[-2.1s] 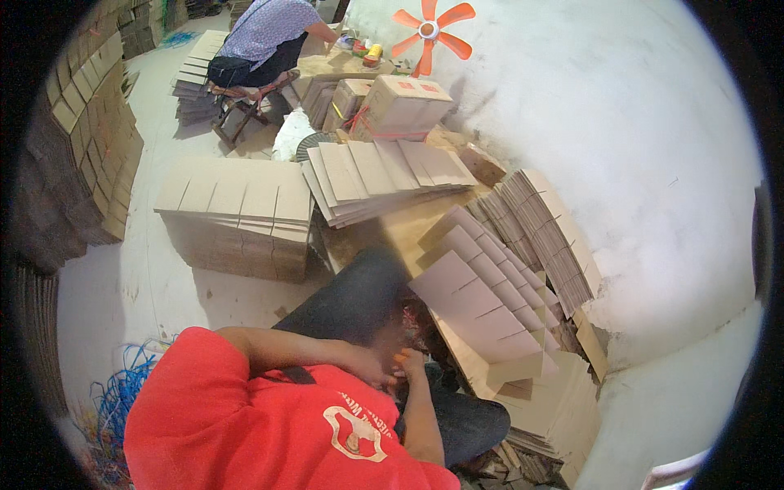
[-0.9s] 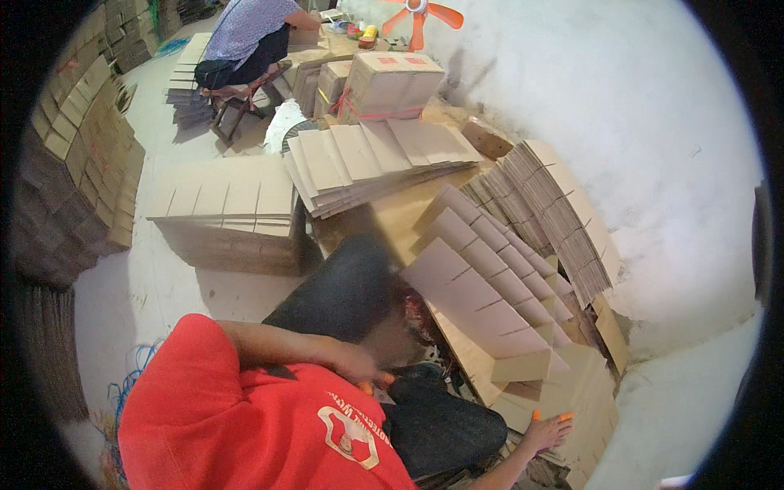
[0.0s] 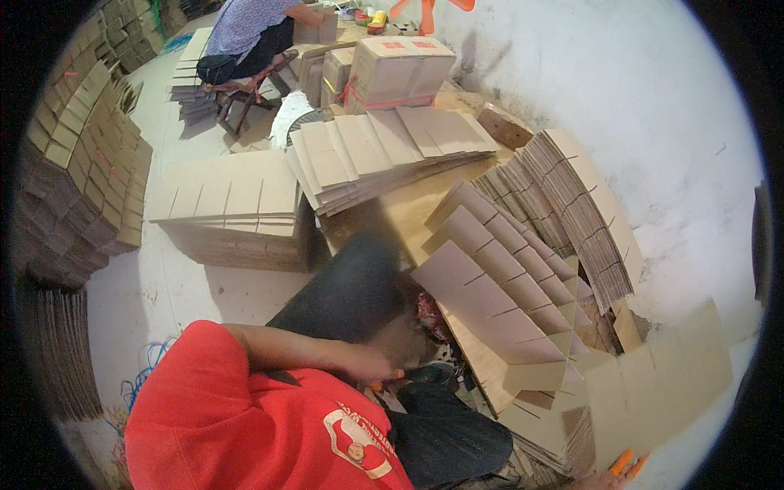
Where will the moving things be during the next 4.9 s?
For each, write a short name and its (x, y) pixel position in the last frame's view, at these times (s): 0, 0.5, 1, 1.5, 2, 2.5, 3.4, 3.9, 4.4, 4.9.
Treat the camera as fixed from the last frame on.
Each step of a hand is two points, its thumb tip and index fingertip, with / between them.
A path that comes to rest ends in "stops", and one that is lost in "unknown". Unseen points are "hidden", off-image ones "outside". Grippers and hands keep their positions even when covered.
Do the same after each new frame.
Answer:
interlocked cardboard divider grid: (502, 284) (502, 284) (502, 284) (505, 285) (500, 278) (498, 281) (491, 279) (492, 278) (503, 284) (518, 296)
slotted cardboard sheet: (655, 386) (467, 333) (611, 357) (602, 351) (598, 336) (587, 329) (583, 324) (570, 310) (561, 305) (575, 344)
slotted cardboard sheet: hidden (553, 417) (553, 417) (553, 417) (553, 417) (553, 417) (553, 417) (553, 417) (553, 417) (571, 402)
left hand: (384, 383)/(400, 375) (430, 332)/(442, 324) (463, 288)/(469, 286) (506, 308)/(523, 295) (507, 310)/(514, 302) (520, 277)/(519, 270) (531, 240)/(536, 230) (529, 234)/(527, 232) (536, 235)/(541, 223) (454, 290)/(481, 271)
right hand: (627, 450)/(641, 448) (507, 400)/(529, 377) (597, 429)/(634, 416) (608, 392)/(646, 367) (604, 363)/(639, 337) (594, 362)/(629, 337) (580, 369)/(616, 339) (554, 358)/(580, 319) (531, 359)/(545, 326) (562, 431)/(581, 426)

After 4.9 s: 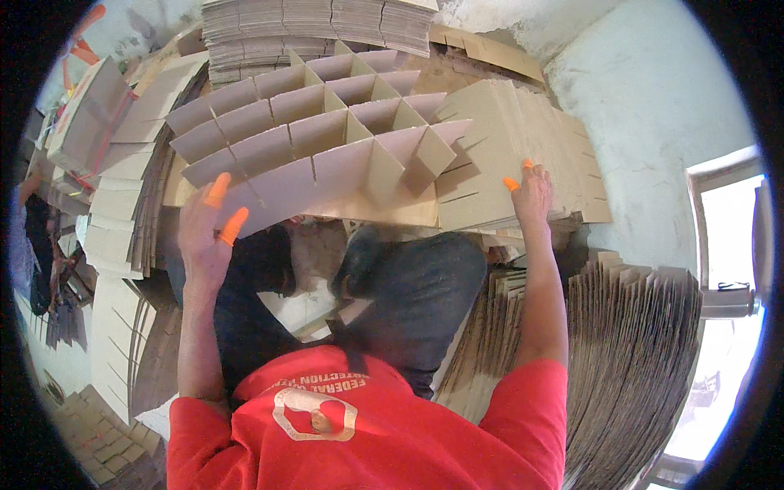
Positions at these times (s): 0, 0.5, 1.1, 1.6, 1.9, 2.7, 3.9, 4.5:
interlocked cardboard divider grid: (312, 135) (306, 138) (285, 145) (281, 147) (278, 148) (274, 143) (277, 139) (305, 130)
slotted cardboard sheet: (355, 129) (349, 128) (330, 122) hidden hidden hidden hidden (348, 116)
slotted cardboard sheet: (490, 153) (485, 145) (503, 50) (285, 93) (276, 97) (272, 99) (265, 123) (292, 131)
slotted cardboard sheet: hidden hidden (448, 201) (448, 201) (448, 201) (448, 201) (448, 201) (477, 149)
left hand: (239, 211)/(227, 177) (241, 208)/(226, 177) (270, 205)/(252, 166) (290, 182)/(288, 175) (287, 179)/(285, 173) (286, 172)/(284, 169) (287, 172)/(283, 169) (234, 207)/(209, 174)
right hand: (516, 181)/(529, 162) (520, 166)/(529, 166) (582, 98)/(593, 77) (409, 72)/(407, 30) (397, 71)/(397, 30) (387, 81)/(384, 45) (330, 135)/(314, 108) (509, 176)/(530, 155)

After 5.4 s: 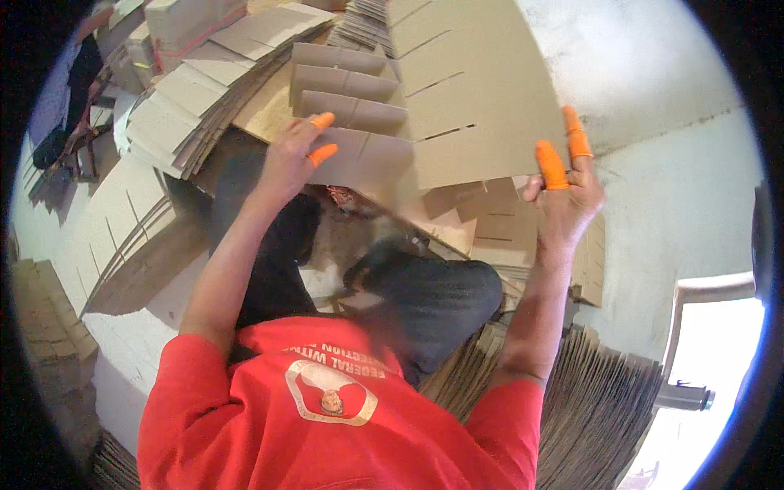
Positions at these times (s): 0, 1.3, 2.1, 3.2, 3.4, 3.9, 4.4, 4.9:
interlocked cardboard divider grid: (386, 129) (395, 131) (402, 140) (384, 151) (381, 150) (362, 119) (206, 75) (211, 77)
slotted cardboard sheet: (475, 88) (358, 84) (352, 96) hidden hidden hidden hidden hidden
slotted cardboard sheet: (512, 233) (512, 233) (512, 233) (512, 233) (512, 233) (512, 233) (512, 233) (512, 217)
left hand: (330, 149)/(330, 118) (332, 134)/(335, 126) (333, 133)/(334, 124) (368, 130)/(408, 84) (374, 124)/(411, 88) (375, 116)/(383, 99) (247, 75)/(241, 64) (351, 289)/(347, 273)
right hand: (542, 148)/(569, 113) (419, 127)/(424, 95) (406, 121)/(401, 94) (455, 128)/(476, 102) (424, 173)/(440, 148) (469, 162)/(481, 137) (492, 238)/(500, 221) (540, 237)/(561, 223)

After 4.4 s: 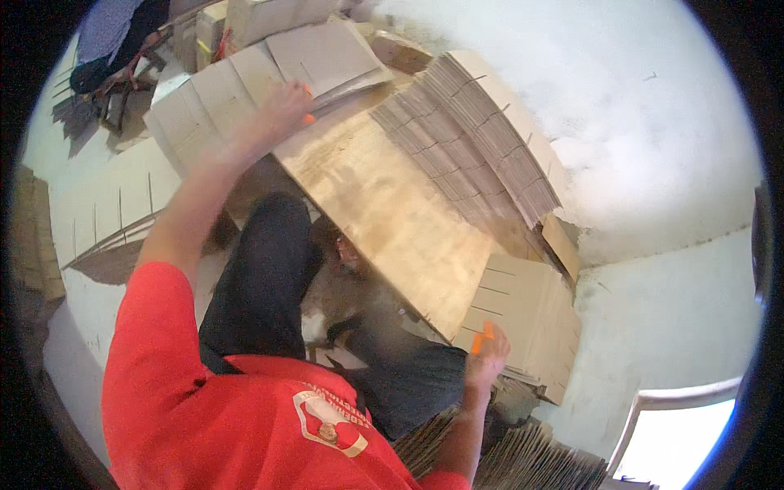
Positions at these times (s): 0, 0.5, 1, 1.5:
slotted cardboard sheet: (512, 312) (512, 321) (518, 306) (609, 286)
left hand: (306, 113)/(304, 99) (339, 350)/(340, 334) (323, 330)/(331, 317) (355, 269)/(372, 249)
right hand: (477, 337)/(488, 323) (518, 341)/(540, 331) (544, 335)/(554, 336) (565, 312)/(568, 308)

